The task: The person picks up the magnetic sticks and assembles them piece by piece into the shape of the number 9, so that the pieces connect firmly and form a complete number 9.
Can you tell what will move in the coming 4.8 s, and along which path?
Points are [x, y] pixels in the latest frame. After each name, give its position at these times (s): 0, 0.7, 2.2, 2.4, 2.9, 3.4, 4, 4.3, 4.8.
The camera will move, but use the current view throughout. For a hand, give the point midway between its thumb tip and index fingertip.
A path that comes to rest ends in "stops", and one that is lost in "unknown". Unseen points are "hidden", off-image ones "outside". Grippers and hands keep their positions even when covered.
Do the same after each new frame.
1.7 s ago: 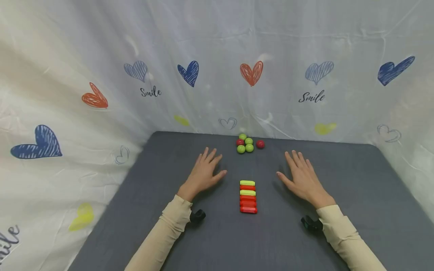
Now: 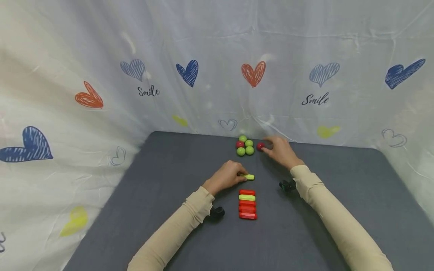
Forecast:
lime green magnetic stick: [248, 177] [248, 177] [248, 172] [248, 172] [253, 170] [253, 170] [249, 168] stops
red magnetic ball: [260, 147] [264, 151] [258, 173] [259, 173] [264, 170] [264, 170] [260, 168] stops
green magnetic ball: [241, 151] [241, 151] [241, 151] [241, 151] [241, 151] [240, 153] [238, 166] stops
left hand: [247, 178] [247, 178] [248, 173] [247, 172] [242, 153] [241, 155] [236, 167] stops
right hand: [261, 146] [260, 152] [250, 174] [250, 174] [255, 172] [255, 172] [252, 169] stops

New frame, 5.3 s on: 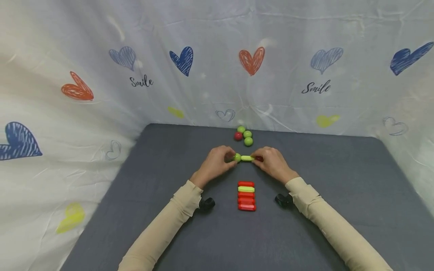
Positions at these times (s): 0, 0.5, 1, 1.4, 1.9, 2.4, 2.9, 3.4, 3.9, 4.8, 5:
red magnetic stick: [246, 184] [248, 184] [241, 177] [233, 166] [234, 166] [234, 166] [235, 166] [235, 167] [235, 167] [239, 164] [240, 163]
green magnetic ball: [248, 142] [248, 142] [248, 142] [248, 142] [248, 142] [248, 142] [248, 142] [246, 142] [250, 141] [247, 173] [243, 175]
left hand: [236, 161] [247, 184] [240, 178] [231, 166] [232, 165] unknown
right hand: [251, 159] [250, 159] [250, 159] [250, 158] [250, 158] [250, 158] [252, 148] [244, 141] [249, 141] [247, 173] [243, 175]

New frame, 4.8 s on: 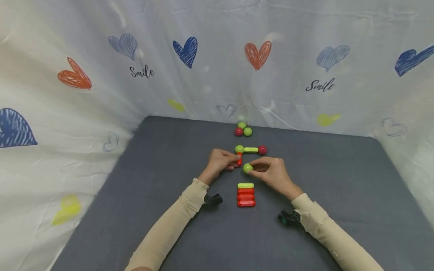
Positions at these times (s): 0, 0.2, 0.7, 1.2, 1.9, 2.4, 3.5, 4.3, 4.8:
green magnetic ball: [248, 169] [244, 171] [240, 170] stops
lime green magnetic stick: [245, 185] [245, 185] [245, 185] [245, 185] [246, 185] [245, 186] [250, 169] stops
left hand: [238, 158] [238, 158] [238, 159] [238, 167] stops
right hand: [248, 169] [243, 171] [240, 170] [241, 169] [245, 181] [243, 186] [248, 172] stops

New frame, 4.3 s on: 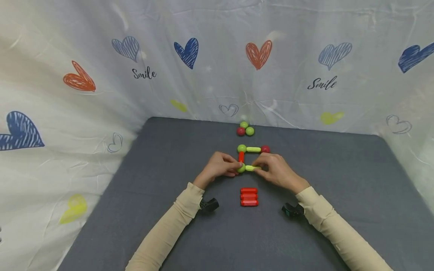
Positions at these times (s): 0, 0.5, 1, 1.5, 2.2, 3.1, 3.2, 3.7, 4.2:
green magnetic ball: [241, 168] [241, 166] [241, 166] [240, 166] [238, 166] [233, 163] stops
red magnetic stick: [249, 190] [249, 190] [249, 190] [249, 190] [249, 190] [248, 191] [249, 191] [255, 181] [262, 170]
right hand: [251, 170] [251, 169] [251, 170] [250, 169] [261, 145] [247, 191] [248, 192] [255, 184] [263, 174]

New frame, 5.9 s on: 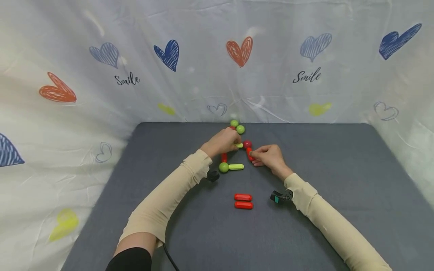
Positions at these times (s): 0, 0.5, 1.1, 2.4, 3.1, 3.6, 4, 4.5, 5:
green magnetic ball: [241, 129] [241, 129] [241, 129] [241, 129] [240, 130] [241, 130] [243, 130] [249, 160] [246, 167]
left hand: [238, 148] [239, 148] [231, 170] stops
right hand: [249, 155] [248, 154] [248, 154] [248, 155] [234, 133] [235, 130] [239, 133] [246, 163] [242, 169]

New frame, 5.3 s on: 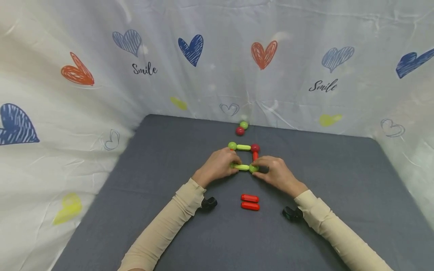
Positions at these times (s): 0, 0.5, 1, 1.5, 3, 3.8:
right hand: [251, 171] [257, 158] [254, 157] [253, 157] [258, 159] [245, 201]

